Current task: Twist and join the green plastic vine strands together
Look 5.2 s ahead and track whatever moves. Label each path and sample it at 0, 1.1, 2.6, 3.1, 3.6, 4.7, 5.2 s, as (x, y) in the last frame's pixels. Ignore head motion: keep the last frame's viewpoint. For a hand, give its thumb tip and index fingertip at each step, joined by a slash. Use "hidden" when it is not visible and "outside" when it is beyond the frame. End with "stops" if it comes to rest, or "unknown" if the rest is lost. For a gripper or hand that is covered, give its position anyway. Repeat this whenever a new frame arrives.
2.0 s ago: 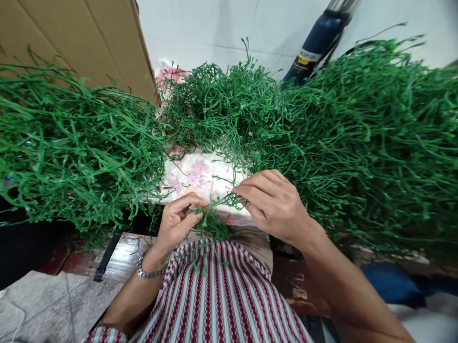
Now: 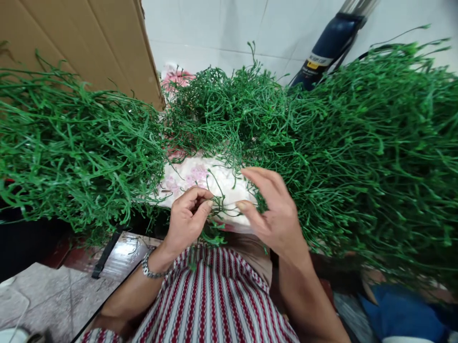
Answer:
green plastic vine sprig: (213, 215) (213, 228) (218, 231) (218, 254) (215, 232) (203, 224) (216, 228)
handful of green plastic strands: hidden hidden hidden hidden (240, 218) (247, 211) (233, 214)
left hand: (210, 200)/(214, 200) (216, 220)/(204, 234) (216, 220)/(216, 229) (226, 249)/(219, 260) (226, 220)/(226, 226) (214, 191)/(215, 196) (231, 197)/(235, 199)
right hand: (239, 201)/(243, 173) (223, 216)/(218, 214) (226, 222)/(226, 222) (233, 247)/(231, 252) (226, 226)/(225, 206) (240, 211)/(232, 212) (215, 214)/(215, 214)

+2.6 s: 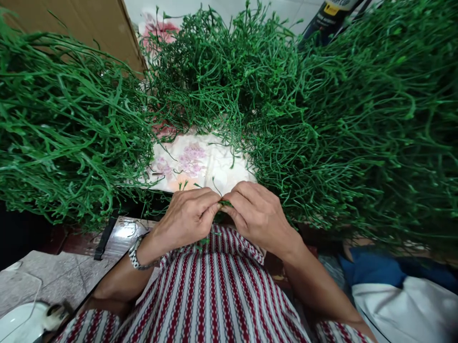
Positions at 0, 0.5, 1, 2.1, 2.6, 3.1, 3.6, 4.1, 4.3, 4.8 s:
green plastic vine sprig: (218, 213) (220, 240) (216, 217) (201, 209) (216, 212) (224, 208) (214, 191) (215, 201) (214, 204) (214, 211)
handful of green plastic strands: hidden hidden (243, 200) (252, 191) (234, 195) (250, 197) (294, 181) (237, 197) (235, 198) (233, 204)
left hand: (215, 203)/(216, 212) (229, 235)/(221, 246) (227, 202)/(227, 209) (212, 170)/(214, 177) (233, 176)/(238, 179) (224, 197)/(226, 196) (207, 187)/(204, 194) (212, 193)/(208, 200) (212, 195)/(209, 200) (216, 203)/(208, 208)
right hand: (226, 205)/(227, 204) (237, 232)/(233, 236) (227, 210)/(225, 188) (243, 192)/(234, 194) (214, 196)/(214, 196) (232, 197)/(233, 197) (274, 171)/(275, 174) (217, 200)/(215, 183) (217, 200)/(217, 194) (217, 208)/(221, 204)

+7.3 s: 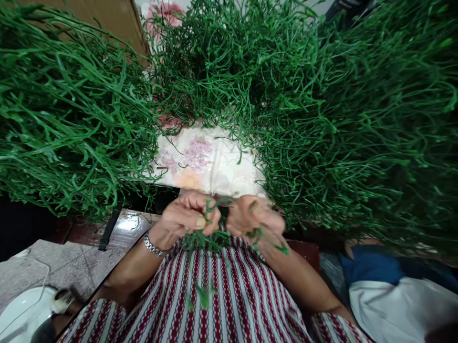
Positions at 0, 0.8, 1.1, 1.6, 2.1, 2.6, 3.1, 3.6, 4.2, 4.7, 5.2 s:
green plastic vine sprig: (206, 234) (218, 204) (215, 208) (221, 188) (214, 196) (215, 198) (214, 202) (213, 214) (209, 224) (214, 216) (207, 227)
handful of green plastic strands: (259, 233) (239, 199) (249, 198) (237, 196) (226, 195) (234, 195) (234, 197) (232, 207) (236, 209) (236, 205) (232, 212)
left hand: (206, 221)/(201, 225) (229, 188)/(214, 198) (220, 184)/(209, 192) (220, 179)/(213, 188) (214, 175)/(205, 184) (220, 187)/(216, 188) (220, 198)/(214, 201) (218, 209)/(206, 215) (216, 216)/(208, 218) (217, 209)/(204, 214) (215, 222)/(206, 222)
right hand: (260, 208)/(259, 223) (222, 197)/(223, 195) (234, 193)/(235, 195) (243, 200)/(237, 176) (216, 196)/(215, 191) (220, 195)/(218, 194) (221, 197)/(217, 194) (220, 208)/(216, 210) (225, 214)/(220, 215) (221, 207)/(219, 210) (221, 216)/(221, 222)

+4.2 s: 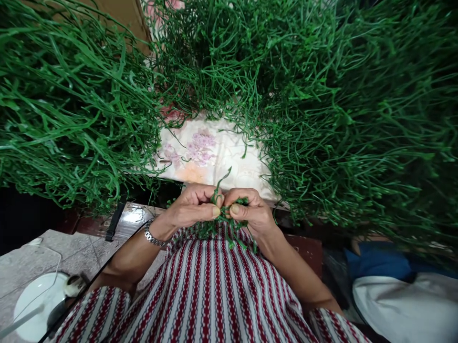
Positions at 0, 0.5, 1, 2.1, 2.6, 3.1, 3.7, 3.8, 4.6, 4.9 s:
green plastic vine sprig: (213, 219) (218, 211) (211, 222) (207, 216) (214, 204) (218, 205) (216, 205) (219, 203) (227, 205) (219, 197)
handful of green plastic strands: (241, 204) (241, 200) (236, 207) (246, 223) (232, 194) (236, 196) (281, 226) (365, 220) hidden hidden
left hand: (220, 211)/(212, 213) (221, 204)/(208, 208) (219, 217)/(210, 217) (215, 208)/(207, 211) (228, 180)/(221, 186) (226, 176)/(221, 181) (212, 164)/(207, 168) (211, 166)/(206, 168) (228, 172)/(222, 175) (219, 153)/(208, 163)
right hand: (230, 209)/(225, 210) (225, 202)/(224, 205) (226, 211)/(225, 217) (241, 218)/(239, 225) (211, 206)/(226, 193) (222, 197)/(228, 202) (269, 228)/(269, 230) (346, 211)/(346, 209) (342, 169)/(368, 137) unknown

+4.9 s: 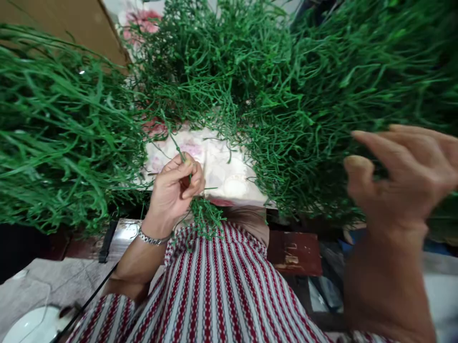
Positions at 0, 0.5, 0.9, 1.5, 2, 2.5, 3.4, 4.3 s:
green plastic vine sprig: (202, 204) (194, 205) (198, 204) (199, 199) (192, 192) (203, 203) (194, 230) (202, 219)
left hand: (197, 163)/(189, 172) (186, 152)/(181, 166) (174, 144)/(179, 151) (196, 183)/(197, 187) (185, 170)/(188, 171) (207, 193)/(212, 194) (207, 219)/(198, 225) (197, 208)/(199, 220)

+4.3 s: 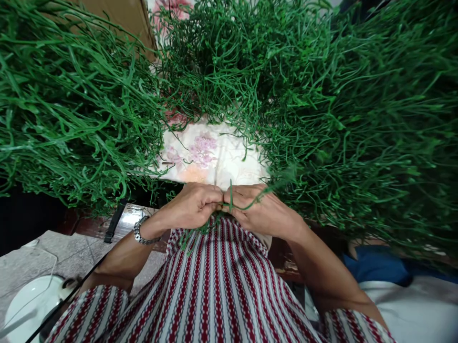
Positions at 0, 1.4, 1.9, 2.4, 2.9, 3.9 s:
green plastic vine sprig: (215, 213) (214, 189) (213, 195) (216, 198) (213, 215) (196, 216)
left hand: (211, 202)/(212, 214) (213, 182)/(217, 182) (210, 188)/(214, 186) (211, 196)/(208, 208) (214, 210)/(205, 219) (193, 203)/(198, 206)
right hand: (230, 203)/(230, 208) (223, 188)/(220, 186) (223, 187)/(218, 187) (216, 201)/(220, 200) (215, 214)/(224, 218) (235, 210)/(232, 215)

